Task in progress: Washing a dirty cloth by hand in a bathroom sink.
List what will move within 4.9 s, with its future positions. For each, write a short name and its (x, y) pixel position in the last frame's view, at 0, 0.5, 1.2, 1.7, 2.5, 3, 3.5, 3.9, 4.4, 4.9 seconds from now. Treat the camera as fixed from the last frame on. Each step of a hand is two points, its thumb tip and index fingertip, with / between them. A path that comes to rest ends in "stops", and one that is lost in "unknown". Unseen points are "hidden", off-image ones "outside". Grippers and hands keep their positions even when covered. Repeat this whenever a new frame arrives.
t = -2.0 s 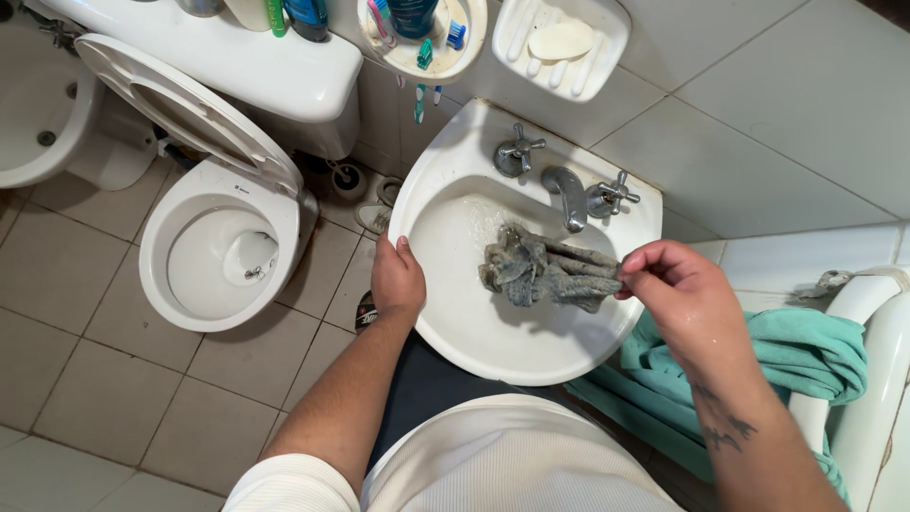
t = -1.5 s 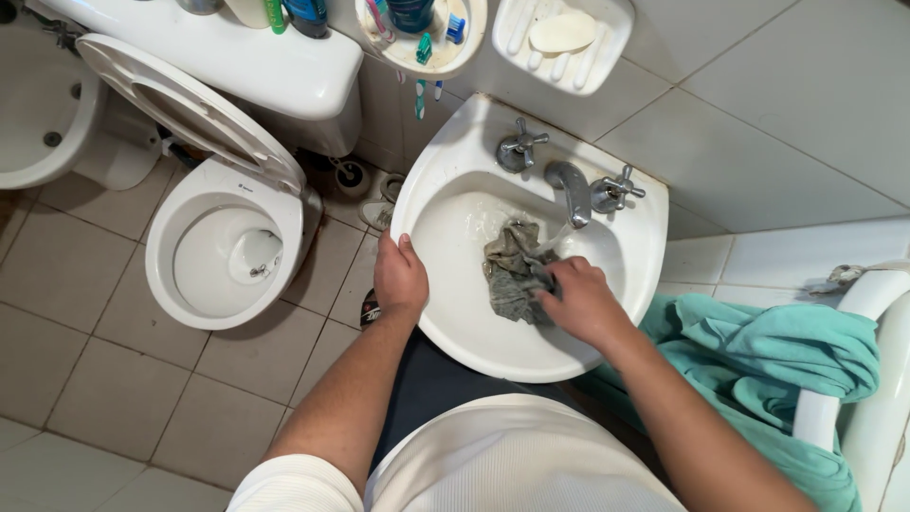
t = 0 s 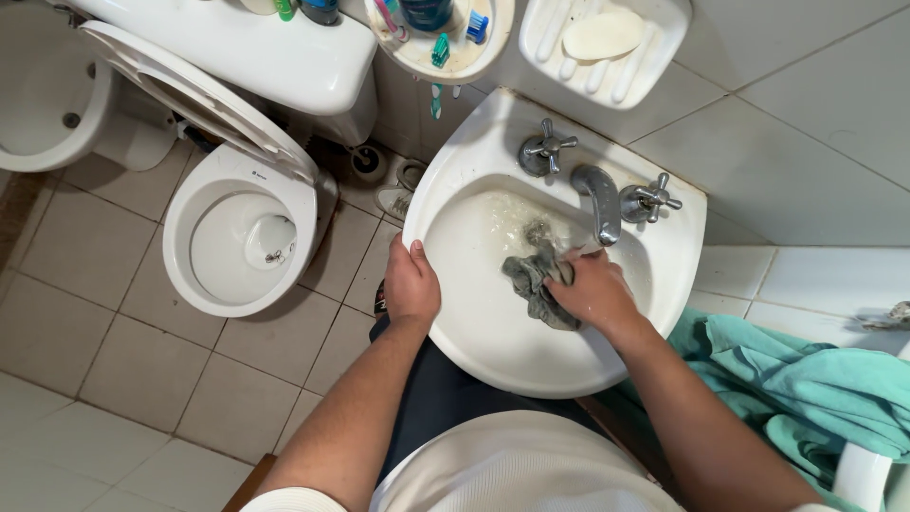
dirty gray cloth: (540, 284) (526, 295) (532, 302) (550, 287) (553, 288) (546, 279) (534, 271) (545, 289) (526, 280) (533, 294)
right hand: (540, 281)/(560, 266) (511, 317)/(535, 257) (512, 290)/(529, 270) (549, 268)/(565, 226) (555, 278)/(567, 252) (504, 323)/(531, 280) (518, 277)/(535, 277) (559, 281)/(569, 278) (501, 294)/(542, 262) (521, 263)/(543, 263)

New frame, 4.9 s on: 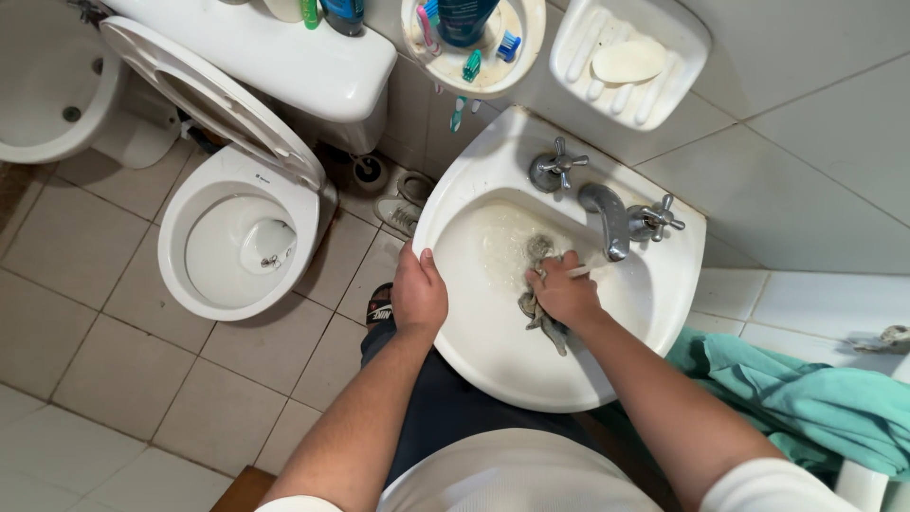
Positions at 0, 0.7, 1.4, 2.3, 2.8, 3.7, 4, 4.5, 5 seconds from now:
right hand: (528, 274)/(548, 276) (587, 285)/(594, 297) (638, 217)/(671, 228) (541, 184)/(568, 153) (597, 206)/(573, 180) (544, 228)/(523, 222) (548, 227)/(528, 222) (554, 225)/(532, 222) (556, 225)/(534, 222)

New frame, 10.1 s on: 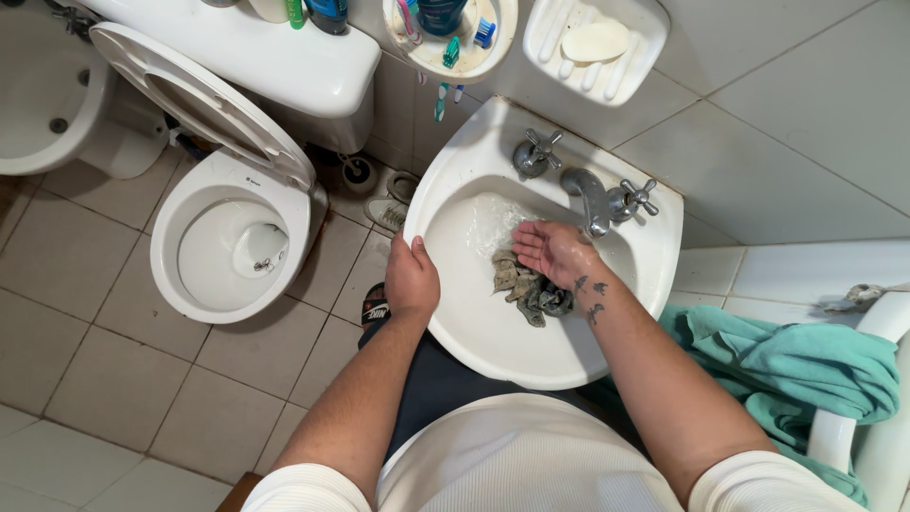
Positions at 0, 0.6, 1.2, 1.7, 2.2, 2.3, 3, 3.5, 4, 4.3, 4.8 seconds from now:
right hand: (539, 219)/(522, 223) (509, 236)/(506, 232) (530, 252)/(538, 237) (546, 256)/(553, 254) (544, 256)/(550, 257) (539, 254)/(543, 254) (538, 256)/(541, 258) (534, 257)/(540, 258) (537, 255)/(541, 257) (537, 254)/(543, 258) (553, 257)/(551, 251)

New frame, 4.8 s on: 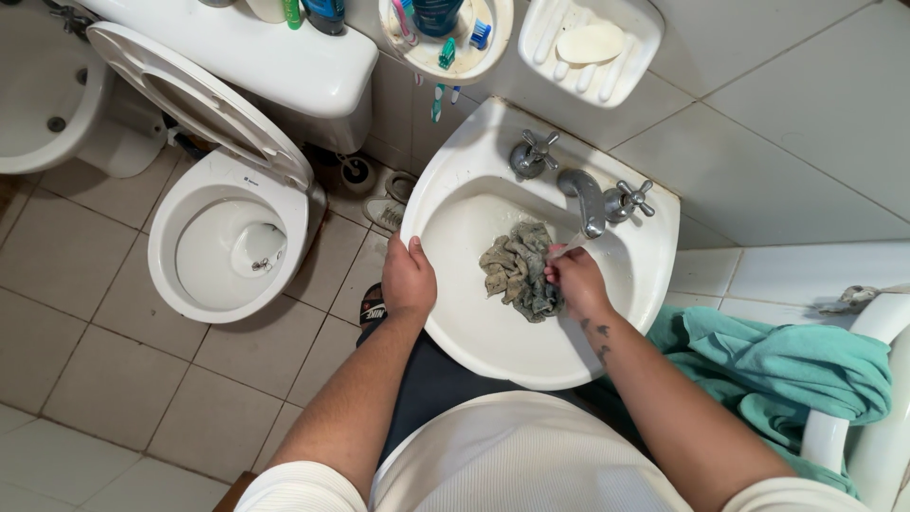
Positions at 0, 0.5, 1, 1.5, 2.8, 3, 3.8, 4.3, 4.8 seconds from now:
right hand: (553, 257)/(551, 250) (569, 245)/(561, 242) (577, 246)/(568, 240) (573, 249)/(563, 245) (521, 290)/(518, 271) (534, 274)/(536, 271) (551, 255)/(551, 260) stops

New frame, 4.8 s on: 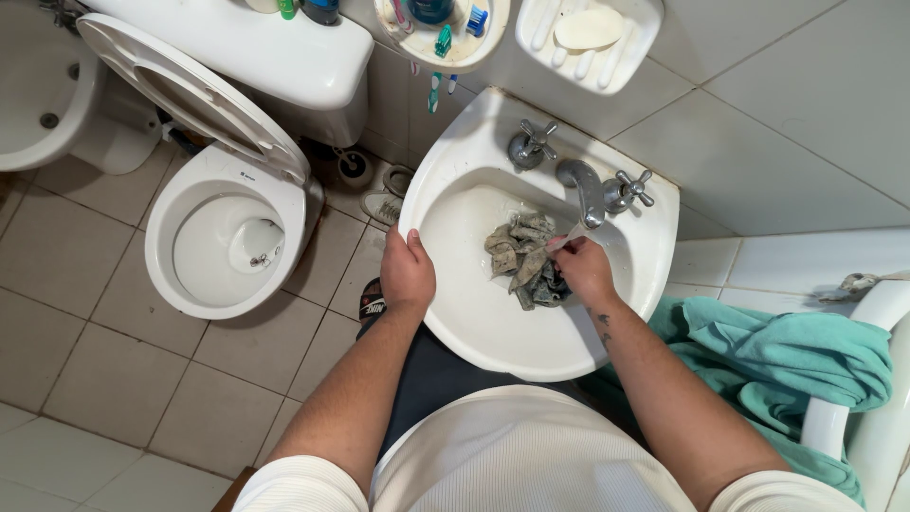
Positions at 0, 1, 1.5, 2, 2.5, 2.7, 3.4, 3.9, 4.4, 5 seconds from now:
right hand: (551, 252)/(551, 251) (550, 252)/(550, 250) (534, 235)/(532, 246) (535, 225)/(528, 234) (541, 221)/(538, 224) (541, 215)/(534, 226) (536, 227)/(520, 241) (530, 249)/(534, 265) (529, 254)/(527, 259) (562, 237)/(559, 235)

